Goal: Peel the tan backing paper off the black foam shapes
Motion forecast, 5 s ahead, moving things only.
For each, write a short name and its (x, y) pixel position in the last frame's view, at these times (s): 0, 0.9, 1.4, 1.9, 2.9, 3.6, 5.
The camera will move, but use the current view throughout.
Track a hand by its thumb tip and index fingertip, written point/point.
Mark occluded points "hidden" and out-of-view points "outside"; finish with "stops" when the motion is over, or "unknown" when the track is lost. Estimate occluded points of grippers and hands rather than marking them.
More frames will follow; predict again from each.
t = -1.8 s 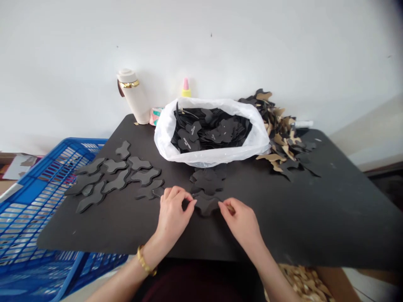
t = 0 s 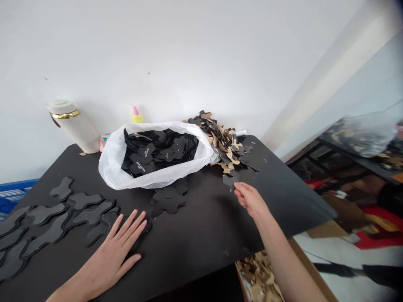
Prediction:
black foam shape: (137, 230) (125, 238) stops
black foam shape: (230, 180) (165, 243) (162, 245) (173, 244) (165, 213) (165, 205) hidden
tan backing paper scraps: hidden hidden hidden (191, 221) (191, 203) (188, 198) hidden
left hand: (143, 248)/(152, 224) (170, 243)/(175, 224) (169, 244)/(173, 239) (167, 258)/(168, 265) (155, 214)/(154, 218) (156, 205)/(156, 209) (173, 264)/(187, 240)
right hand: (233, 183)/(236, 191) (182, 234)/(178, 238) (174, 238)/(179, 248) (194, 208)/(194, 212) (182, 203)/(187, 207) (181, 198)/(185, 202) (222, 189)/(222, 188)

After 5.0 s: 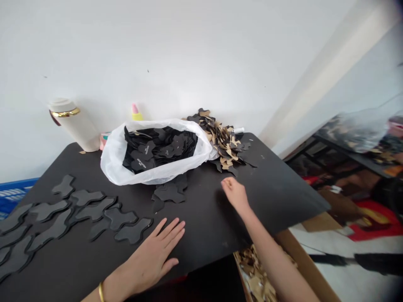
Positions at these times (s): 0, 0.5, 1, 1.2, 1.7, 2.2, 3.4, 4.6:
black foam shape: (133, 231) (101, 234) stops
black foam shape: hidden (130, 235) (122, 236) stops
black foam shape: hidden (214, 172) (181, 215) (168, 221) (175, 230) (173, 234) (167, 213) (156, 250)
flat black cutout: hidden hidden hidden hidden hidden hidden (167, 195) (181, 199)
tan backing paper scraps: hidden (222, 172) (189, 262) (197, 244) (191, 227) (190, 231) (189, 207) (185, 189)
left hand: (175, 256)/(188, 233) (141, 251)/(155, 230) (177, 222)/(177, 221) (165, 224)/(167, 222) (172, 233)/(176, 234) (169, 246)/(179, 247) (153, 214)/(152, 217) (146, 246)/(145, 252)
right hand: (221, 185)/(221, 185) (214, 174)/(218, 178) (181, 228)/(184, 238) (182, 241)/(182, 245) (182, 229)/(181, 235) (180, 224)/(184, 231) (180, 208)/(185, 215) (183, 195)/(183, 187)

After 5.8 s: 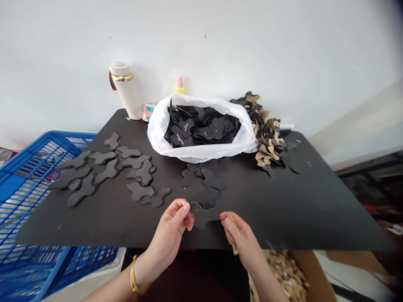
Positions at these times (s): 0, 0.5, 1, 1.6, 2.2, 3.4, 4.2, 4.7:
black foam shape: (157, 197) (157, 197) (157, 197) (157, 197) (157, 197) (157, 197) (157, 197) (152, 187)
black foam shape: (205, 216) (208, 205) (207, 197) (206, 198) (188, 228) (187, 229) (178, 217) (172, 208)
flat black cutout: (205, 199) (205, 199) (205, 199) (206, 198) (186, 230) (185, 230) hidden hidden
tan backing paper scraps: (234, 247) (231, 219) (226, 189) (222, 190) (209, 230) (206, 226) (275, 181) (280, 191)
left hand: (188, 204)/(187, 209) (193, 207)/(192, 209) (196, 198)/(195, 202) (196, 199)/(194, 202) (175, 230)/(175, 233) (174, 228)/(170, 232) (193, 254)/(209, 237) (169, 218)/(181, 201)
right hand: (224, 217)/(219, 218) (221, 199)/(226, 207) (218, 190)/(221, 195) (216, 191)/(219, 195) (204, 227)/(205, 231) (203, 227)/(206, 231) (266, 181)/(264, 180) (270, 184)/(270, 187)

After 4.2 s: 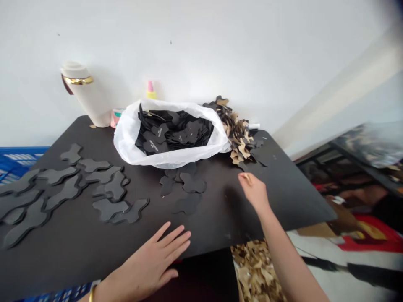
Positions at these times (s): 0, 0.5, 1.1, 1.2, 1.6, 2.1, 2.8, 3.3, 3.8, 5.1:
black foam shape: (132, 212) (125, 203) (122, 207) stops
black foam shape: (156, 231) (145, 224) (133, 228) stops
black foam shape: hidden hidden (211, 186) (212, 188) (203, 183) (199, 213) (195, 232) (181, 236) (181, 221) (185, 203)
black foam shape: hidden (239, 179) (215, 210) (215, 213) (233, 185) (213, 188) stops
tan backing paper scraps: (247, 178) (253, 185) (236, 219) (237, 221) (246, 198) (234, 194) (206, 226) (230, 213) (224, 226) (204, 194)
left hand: (176, 268)/(192, 245) (146, 235)/(158, 214) (210, 195)/(207, 193) (211, 191)/(211, 191) (202, 186)/(201, 180) (198, 209)/(200, 206) (188, 238)/(199, 237) (167, 238)/(165, 241) (166, 220)/(165, 221) (175, 208)/(173, 213)
right hand: (241, 178)/(239, 178) (244, 180)/(245, 183) (226, 216)/(225, 216) (228, 218)/(226, 217) (243, 198)/(240, 191) (225, 192)/(222, 191) (197, 222)/(203, 230) (223, 204)/(222, 207) (216, 214)/(221, 220) (198, 196)/(201, 199)

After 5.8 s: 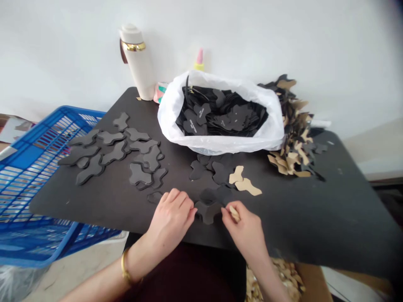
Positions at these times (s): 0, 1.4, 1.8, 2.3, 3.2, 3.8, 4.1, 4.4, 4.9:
black foam shape: (155, 198) (155, 198) (143, 187) (145, 190) stops
black foam shape: (208, 211) hidden hidden (169, 199) stops
black foam shape: (248, 186) (248, 186) (249, 187) (231, 217) (223, 219) (223, 230) (216, 224) (220, 219) (220, 214)
tan backing paper scraps: (234, 214) (265, 203) (266, 193) (248, 220) (243, 224) (248, 220) (268, 215) (248, 229) (247, 224)
left hand: (193, 206)/(190, 212) (203, 257)/(225, 230) (173, 221)/(193, 206) (226, 216)/(230, 220) (217, 222)/(228, 219) (207, 240)/(212, 248) (202, 218)/(200, 222) (201, 210)/(201, 212) (201, 207)/(200, 209)
right hand: (223, 208)/(226, 213) (254, 198)/(253, 198) (255, 194)/(259, 196) (237, 214)/(233, 215) (229, 222)/(231, 230) (252, 203)/(249, 209) (255, 214)/(252, 206) (233, 223)/(232, 225) (235, 216)/(234, 218)

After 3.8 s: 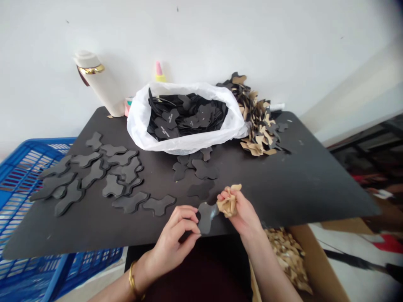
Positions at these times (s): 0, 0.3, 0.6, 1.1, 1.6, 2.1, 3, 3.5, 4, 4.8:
black foam shape: (130, 202) (130, 202) (130, 202) (130, 202) (130, 202) (130, 202) (130, 202) (130, 202) (114, 213) (92, 223)
black foam shape: (159, 205) (159, 205) (159, 205) (159, 205) (159, 205) (159, 205) (159, 205) (159, 205) (134, 201) (106, 204)
black foam shape: (207, 216) (199, 213) (203, 208) (201, 204) (201, 187) (200, 188) (188, 206) hidden hidden (143, 192)
small black foam shape: (207, 154) (207, 154) (207, 154) (207, 154) (207, 154) (207, 154) (207, 154) (207, 154) (205, 164) (200, 191)
tan backing paper scraps: (229, 202) (244, 193) (231, 211) (229, 207) (220, 177) (219, 180) (207, 200) (225, 183) (225, 185) (223, 190)
left hand: (194, 230)/(198, 234) (186, 212)/(185, 215) (184, 205)/(185, 207) (183, 202)/(184, 205) (191, 190)/(189, 194) (190, 191)/(188, 194) (175, 203)/(168, 206) (202, 235)/(207, 207) (171, 221)/(185, 206) (195, 197)/(196, 184)
right hand: (229, 187)/(228, 193) (233, 195)/(231, 189) (217, 209)/(218, 211) (217, 202)/(219, 205) (211, 179)/(216, 183) (211, 181)/(214, 183) (203, 202)/(206, 204) (215, 183)/(220, 180) unknown

